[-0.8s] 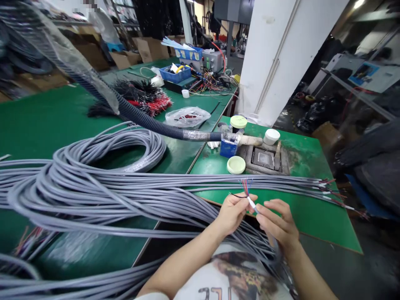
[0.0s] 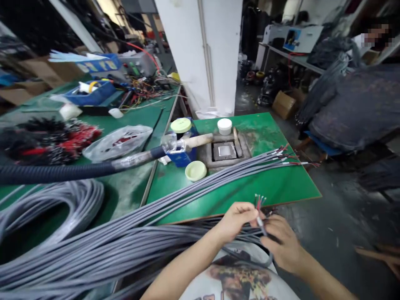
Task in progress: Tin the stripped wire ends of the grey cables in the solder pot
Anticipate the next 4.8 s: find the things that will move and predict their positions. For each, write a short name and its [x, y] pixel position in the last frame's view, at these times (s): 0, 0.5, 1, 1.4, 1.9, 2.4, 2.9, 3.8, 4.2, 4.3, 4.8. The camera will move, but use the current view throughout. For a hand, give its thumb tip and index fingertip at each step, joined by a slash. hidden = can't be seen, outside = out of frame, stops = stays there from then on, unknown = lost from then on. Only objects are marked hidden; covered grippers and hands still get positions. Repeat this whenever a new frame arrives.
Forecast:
grey cable with stripped wire ends: hidden [269, 169] [283, 182] [290, 197] [259, 211] [251, 211] [245, 206] [243, 209] [246, 207] [245, 206] [258, 196]
left hand: [256, 210]/[259, 220] [257, 179]/[258, 175] [272, 192]/[270, 196] [272, 203]/[271, 204] [241, 189]/[241, 187] [227, 202]/[232, 191] [227, 195]/[229, 196] [214, 201]/[217, 200] stops
right hand: [272, 240]/[261, 241] [275, 232]/[269, 225] [302, 193]/[292, 179] [287, 201]/[277, 192] [258, 215]/[250, 206] [247, 210]/[242, 206] [231, 200]/[227, 188] [196, 166]/[202, 170] [196, 165]/[201, 166] [196, 165]/[201, 166] [224, 144]/[228, 146]

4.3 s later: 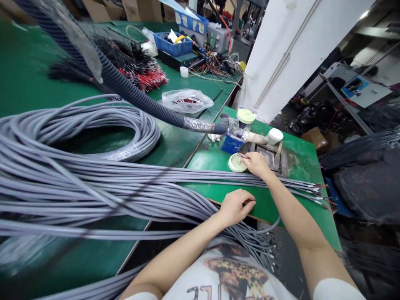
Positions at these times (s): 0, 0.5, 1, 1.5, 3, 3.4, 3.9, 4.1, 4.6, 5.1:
grey cable with stripped wire ends: [276, 223] [285, 219] [285, 217] [281, 219] [282, 219] [288, 218] [290, 224] [283, 225] [278, 207] [285, 223]
left hand: [254, 203]/[256, 204] [254, 202]/[256, 204] [254, 202]/[256, 203] [254, 203]/[255, 204] [255, 203]/[256, 205] [255, 202]/[256, 204] [265, 192]/[264, 184] [268, 189]/[268, 186] [262, 185]/[270, 188] [275, 201]/[277, 205]
right hand: [242, 160]/[244, 162] [271, 155]/[272, 158] [273, 157]/[273, 161] [250, 155]/[251, 159] [272, 157]/[273, 159] [276, 156]/[277, 162] [274, 179]/[282, 192] [268, 186]/[274, 197] [267, 199]/[263, 197] [283, 203]/[278, 196]

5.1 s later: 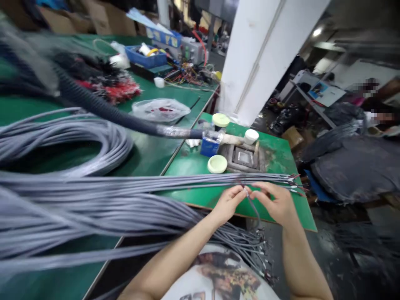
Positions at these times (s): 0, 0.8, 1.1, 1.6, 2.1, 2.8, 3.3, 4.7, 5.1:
grey cable with stripped wire ends: [256, 211] [256, 218] [251, 219] [253, 222] [247, 216] [273, 227] [276, 197] [267, 185] [263, 184]
left hand: [246, 193]/[250, 197] [255, 202]/[254, 207] [252, 197]/[252, 200] [251, 204]/[251, 209] [242, 194]/[244, 195] [234, 190]/[237, 187] [222, 190]/[225, 188] stops
right hand: [252, 193]/[249, 187] [254, 182]/[256, 193] [266, 182]/[264, 184] [247, 190]/[245, 193] [257, 191]/[254, 190] [251, 194]/[245, 186] [246, 151]/[242, 150] [250, 142]/[247, 144] [250, 144]/[248, 146]

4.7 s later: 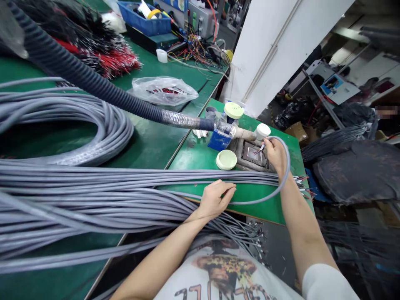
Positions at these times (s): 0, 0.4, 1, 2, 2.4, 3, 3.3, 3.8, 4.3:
grey cable with stripped wire ends: [280, 188] [274, 186] [306, 230] [271, 235] [281, 230] [281, 228] [282, 221] [282, 212] [293, 212]
left hand: [233, 191]/[237, 188] [234, 191]/[237, 188] [241, 189]/[245, 191] [263, 210]/[260, 221] [273, 216]/[269, 217] [267, 206]/[264, 204] [273, 208]/[267, 208] [269, 201]/[263, 202] [287, 203]/[279, 199]
right hand: [267, 140]/[263, 141] [265, 142]/[262, 142] [273, 176]/[269, 168] [265, 237]/[256, 237] [270, 222]/[268, 222] [272, 222]/[269, 221] [269, 215]/[267, 207] [282, 208]/[282, 209] [297, 208]/[294, 207]

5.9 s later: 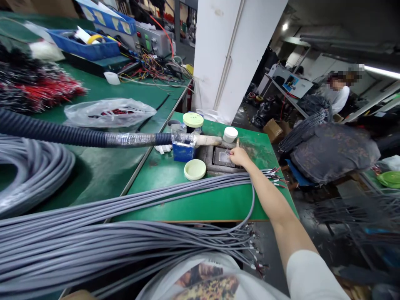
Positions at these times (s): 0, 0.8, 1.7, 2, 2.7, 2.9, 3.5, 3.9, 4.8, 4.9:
grey cable with stripped wire ends: hidden hidden [234, 183] [253, 204] [228, 210] [228, 209] [223, 224] [220, 217] [229, 205] [233, 202]
right hand: [230, 157]/[232, 159] [237, 160]/[239, 169] [264, 238]/[259, 238] [284, 189]/[273, 179] [230, 214]/[222, 209] [229, 215]/[221, 208] [206, 189]/[204, 188] [196, 173]/[198, 176] [203, 161]/[205, 164] [212, 157]/[214, 159]

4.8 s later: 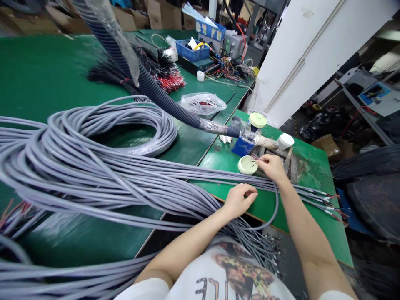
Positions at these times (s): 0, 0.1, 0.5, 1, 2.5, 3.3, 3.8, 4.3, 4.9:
grey cable with stripped wire ends: [276, 212] [280, 211] [280, 212] [277, 211] [275, 214] [284, 204] [280, 204] [282, 205] [287, 225]
left hand: [256, 194]/[259, 194] [256, 194]/[259, 195] [257, 196]/[258, 197] [257, 196]/[258, 197] [257, 196]/[259, 198] [257, 197]/[259, 199] [258, 197]/[259, 199] [258, 197]/[259, 199] [274, 179]/[272, 176]
right hand: [258, 161]/[259, 164] [268, 160]/[268, 163] [283, 164]/[282, 167] [281, 164]/[279, 166] [254, 164]/[253, 166] [284, 161]/[282, 164] [280, 163]/[279, 164] [282, 162]/[281, 165] [278, 177]/[277, 182]

